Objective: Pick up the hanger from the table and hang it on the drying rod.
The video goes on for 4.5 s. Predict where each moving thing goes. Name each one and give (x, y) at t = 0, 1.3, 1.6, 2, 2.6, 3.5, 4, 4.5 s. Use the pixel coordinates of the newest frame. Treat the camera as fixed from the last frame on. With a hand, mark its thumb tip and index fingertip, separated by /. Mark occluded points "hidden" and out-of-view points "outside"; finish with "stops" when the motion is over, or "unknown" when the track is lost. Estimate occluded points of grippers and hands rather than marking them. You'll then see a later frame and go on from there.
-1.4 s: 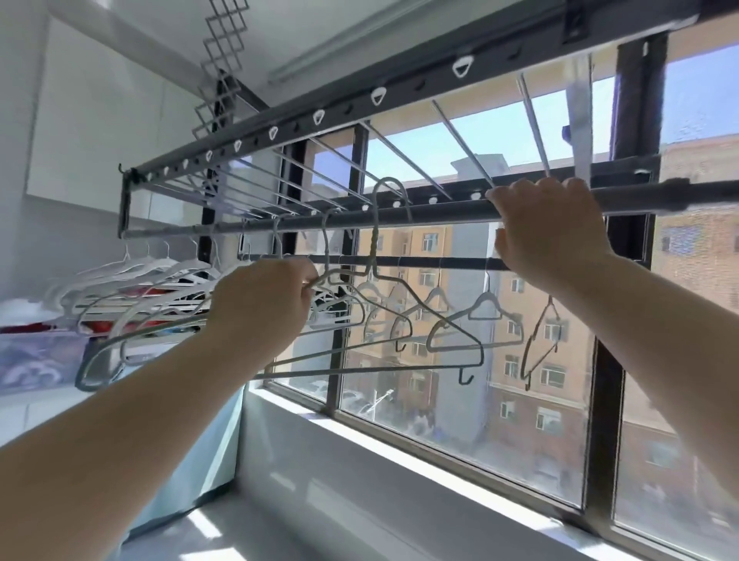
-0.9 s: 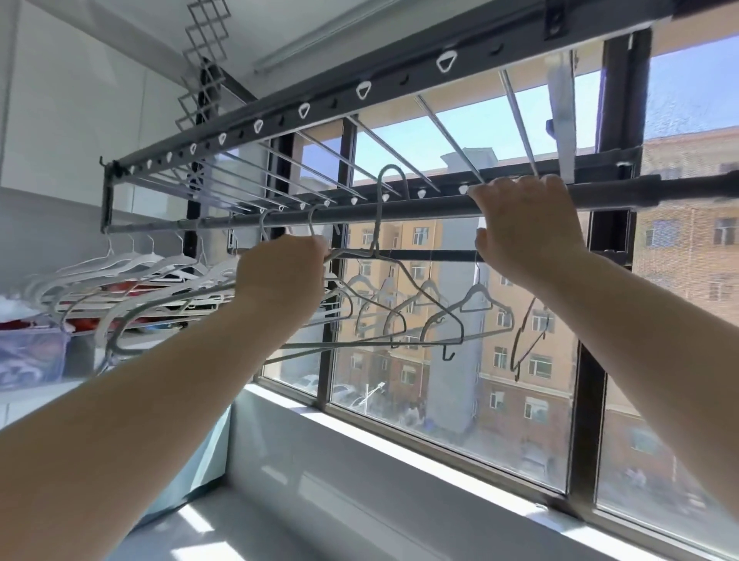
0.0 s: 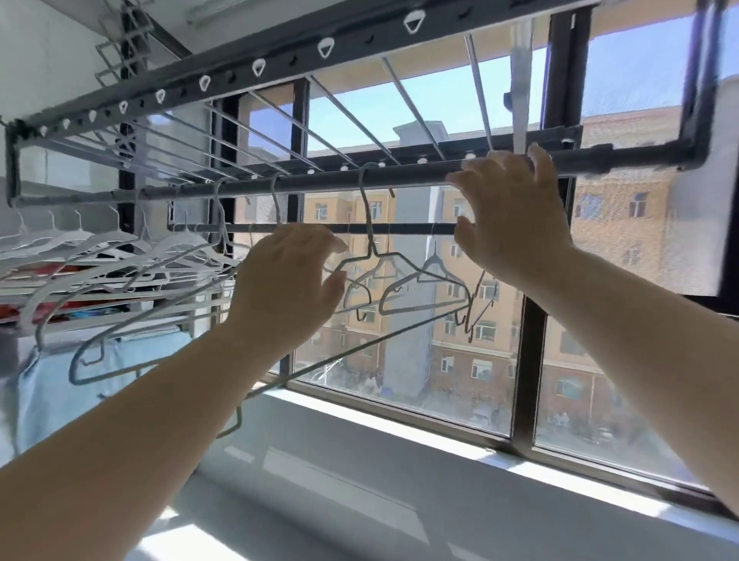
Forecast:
left hand: (344, 263)/(340, 242) outside outside outside outside outside outside outside

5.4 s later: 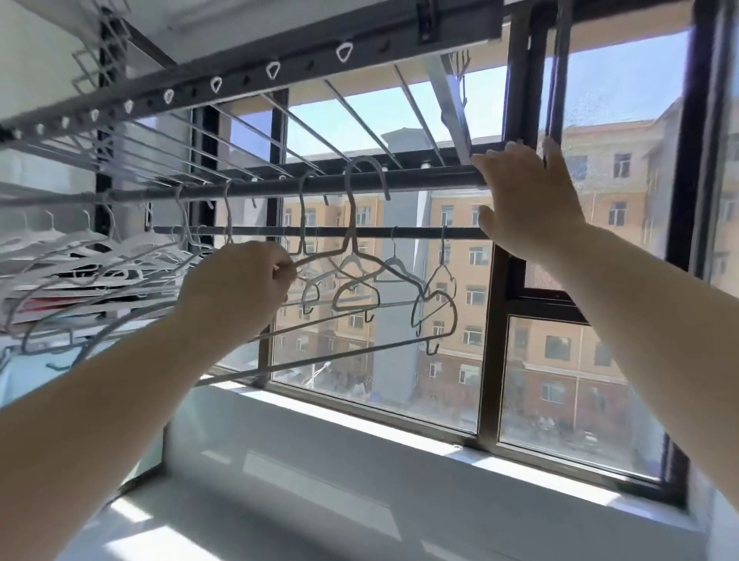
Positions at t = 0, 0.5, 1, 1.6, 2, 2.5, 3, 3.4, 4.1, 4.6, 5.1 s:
gray notched hanger: (346, 303) (343, 274) (336, 285) (341, 289) (358, 289) stops
left hand: (296, 264)/(294, 277) (299, 227)/(299, 246) (296, 251)/(294, 264) (354, 251)/(344, 221) (569, 334)/(572, 333) outside outside outside outside outside outside
right hand: (481, 200)/(477, 154) (476, 200)/(474, 160) (473, 206)/(472, 152) (529, 215)/(512, 171) (717, 321)/(695, 303) outside unknown

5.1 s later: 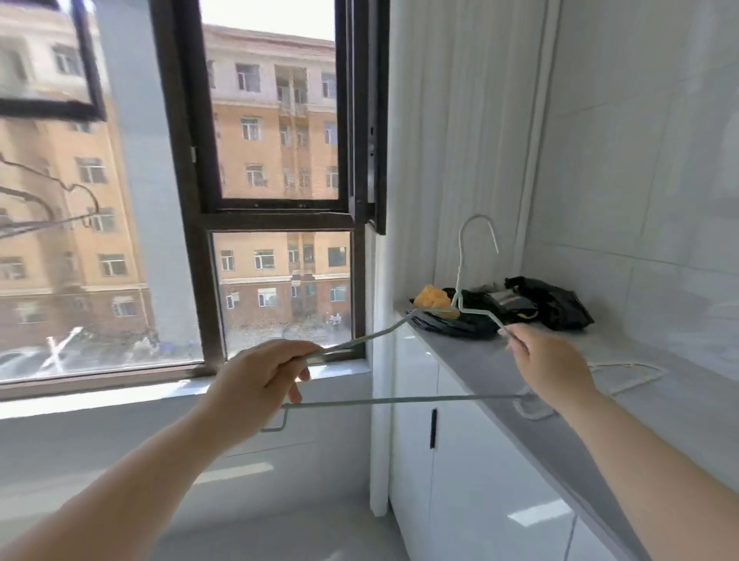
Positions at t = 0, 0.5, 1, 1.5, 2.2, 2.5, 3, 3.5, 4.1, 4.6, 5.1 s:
pale green wire hanger: (445, 359) (137, 399) outside outside outside outside stops
white plastic hanger: (600, 382) (600, 382) (600, 382) (600, 382) (600, 382) (600, 382) (600, 382) (600, 382) (600, 382) (575, 379) (573, 377)
left hand: (295, 359)/(322, 352) outside unknown
right hand: (513, 334)/(502, 324) (231, 321)/(226, 317) outside outside outside outside (271, 279)/(263, 274) (644, 439)/(635, 429) (666, 484)/(661, 500) (666, 481)/(663, 498) (666, 491)/(667, 505)

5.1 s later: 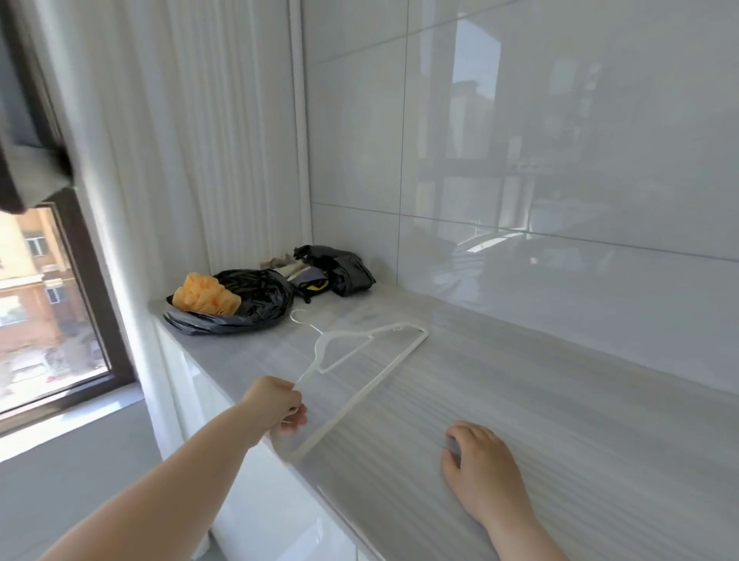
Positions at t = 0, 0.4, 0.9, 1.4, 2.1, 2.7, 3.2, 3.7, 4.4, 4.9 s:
white plastic hanger: (346, 372) (246, 382) hidden hidden hidden hidden hidden hidden hidden hidden
left hand: (291, 405)/(301, 398) (92, 441)/(123, 443) unknown
right hand: (440, 464)/(442, 474) (407, 485)/(414, 461) outside unknown

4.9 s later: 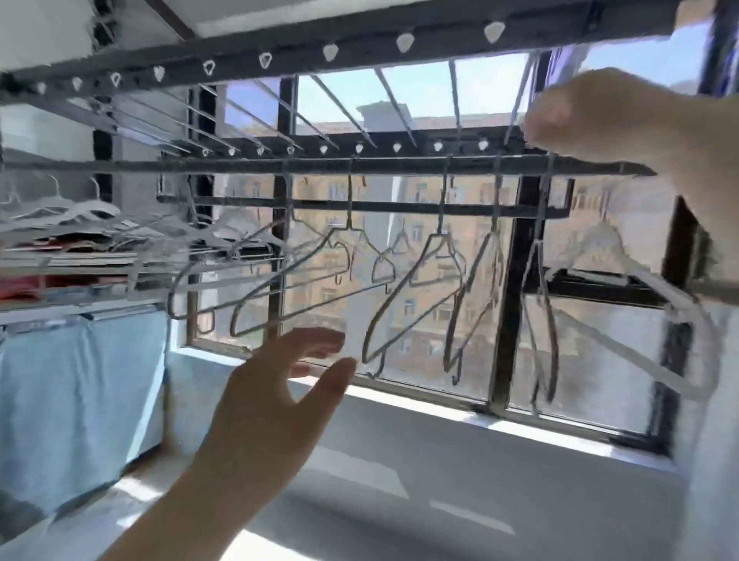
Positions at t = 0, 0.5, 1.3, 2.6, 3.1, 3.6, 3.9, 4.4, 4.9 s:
pale green wire hanger: (539, 318) (539, 318) (564, 319) (528, 316) (548, 321) (565, 325) stops
gray-green wire hanger: (323, 278) (323, 278) (323, 278) (323, 278) (323, 278) (323, 278) (323, 278) (324, 295) (341, 291)

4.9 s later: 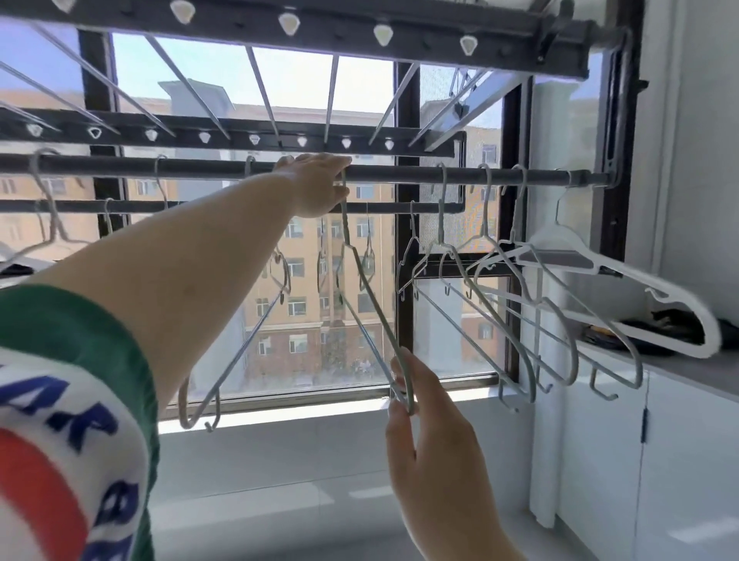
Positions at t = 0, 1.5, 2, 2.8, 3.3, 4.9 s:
gray-green wire hanger: (369, 318) (270, 330) stops
gray notched hanger: (237, 335) (245, 303) (262, 306) (242, 316) (249, 318) (249, 318)
left hand: (346, 189)/(347, 152) (249, 175)/(256, 146) (246, 185)/(254, 153) (241, 178)/(248, 143) (229, 167)/(228, 125) outside
right hand: (386, 396)/(387, 341) (197, 382)/(216, 313) (246, 379)/(259, 311) (192, 394)/(216, 300) (198, 393)/(243, 302) unknown

